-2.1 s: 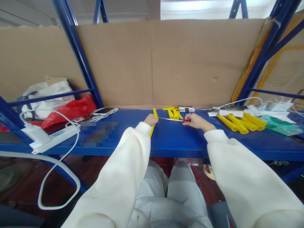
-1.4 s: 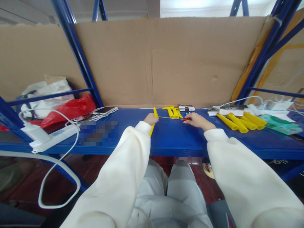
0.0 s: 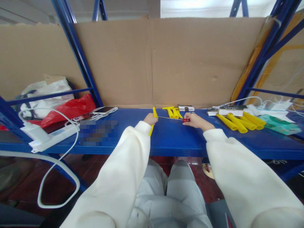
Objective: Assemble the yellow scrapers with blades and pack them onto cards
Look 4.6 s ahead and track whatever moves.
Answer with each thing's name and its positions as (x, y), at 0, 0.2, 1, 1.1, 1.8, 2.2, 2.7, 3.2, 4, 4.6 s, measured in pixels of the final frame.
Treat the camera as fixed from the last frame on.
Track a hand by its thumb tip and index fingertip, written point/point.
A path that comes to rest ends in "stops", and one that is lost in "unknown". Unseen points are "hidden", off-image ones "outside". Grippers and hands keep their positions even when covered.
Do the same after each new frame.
right hand: (182, 123)/(184, 121) (182, 122)/(184, 122) (182, 122)/(185, 123) (182, 123)/(184, 122) (182, 121)/(183, 122) (182, 121)/(185, 121) (183, 121)/(184, 120) (182, 121)/(182, 121) (186, 118)/(184, 117) (186, 118)/(186, 117)

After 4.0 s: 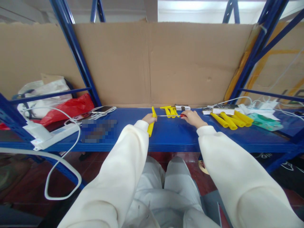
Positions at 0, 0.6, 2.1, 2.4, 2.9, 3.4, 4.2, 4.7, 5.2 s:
yellow plastic scraper: (153, 119) (153, 119) (155, 110) (159, 110) (161, 114) (163, 117) stops
red-handled screwdriver: (176, 116) (176, 116) (181, 118) (181, 118) (182, 118) (192, 120) stops
left hand: (156, 121)/(157, 120) (155, 121)/(157, 120) (156, 115)/(157, 106) (157, 116)/(161, 110) (158, 119)/(163, 115) (160, 120)/(165, 115) stops
right hand: (182, 116)/(181, 116) (182, 117)/(182, 116) (190, 119)/(187, 118) (189, 118)/(186, 117) (188, 118)/(185, 117) (186, 114)/(184, 113) (183, 114)/(182, 116) (184, 116)/(183, 116) (168, 117)/(170, 118)

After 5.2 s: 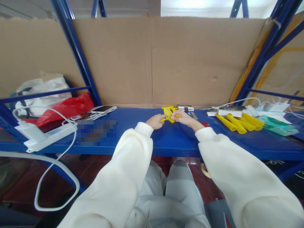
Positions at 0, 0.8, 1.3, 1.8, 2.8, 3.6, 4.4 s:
yellow plastic scraper: (166, 118) (167, 118) (167, 118) (167, 117) (166, 114) (154, 119) (156, 119)
left hand: (162, 122)/(168, 116) (163, 122)/(169, 116) (163, 122)/(169, 117) (163, 121)/(169, 116) (162, 121)/(170, 116) (158, 117)/(153, 107) (160, 117)/(157, 108)
right hand: (170, 118)/(172, 119) (171, 117)/(171, 119) (171, 118)/(172, 119) (173, 115)/(173, 112) (170, 117)/(173, 120) (192, 116)/(187, 113) (190, 115)/(188, 114)

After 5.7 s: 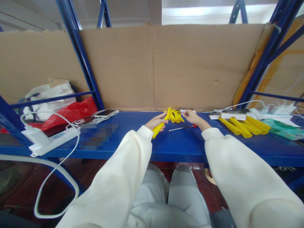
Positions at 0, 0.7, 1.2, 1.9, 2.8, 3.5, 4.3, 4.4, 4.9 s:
left hand: (168, 122)/(167, 111) (170, 125)/(170, 114) (171, 125)/(170, 113) (171, 124)/(171, 112) (171, 123)/(171, 111) (174, 123)/(172, 112) (168, 117)/(163, 107) (166, 117)/(161, 108) (165, 118)/(160, 109)
right hand: (183, 115)/(182, 117) (173, 116)/(174, 117) (172, 114)/(173, 114) (172, 114)/(173, 114) (171, 112)/(172, 115) (173, 112)/(176, 115) (181, 113)/(181, 110) (187, 113)/(186, 112) (202, 125)/(195, 125)

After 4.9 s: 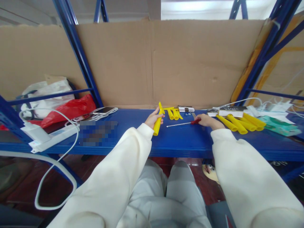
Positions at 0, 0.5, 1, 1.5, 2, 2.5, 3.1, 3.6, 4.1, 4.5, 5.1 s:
red-handled screwdriver: (187, 124) (186, 123) (187, 119) (189, 114) (188, 114) (188, 114) (188, 114) (186, 115) (183, 116) stops
left hand: (163, 115)/(159, 106) (163, 115)/(159, 107) (163, 116)/(159, 107) (163, 118)/(160, 109) (163, 119)/(161, 111) (164, 120)/(163, 111) (165, 120)/(164, 111) (164, 120)/(161, 111) (162, 119)/(158, 110) stops
right hand: (200, 122)/(193, 122) (195, 124)/(191, 123) (195, 120)/(194, 119) (195, 116)/(194, 114) (194, 116)/(193, 115) (194, 117)/(193, 115) (195, 117)/(193, 115) (191, 119)/(192, 117) (186, 119)/(189, 121) (186, 119)/(190, 118) (188, 117)/(188, 117)

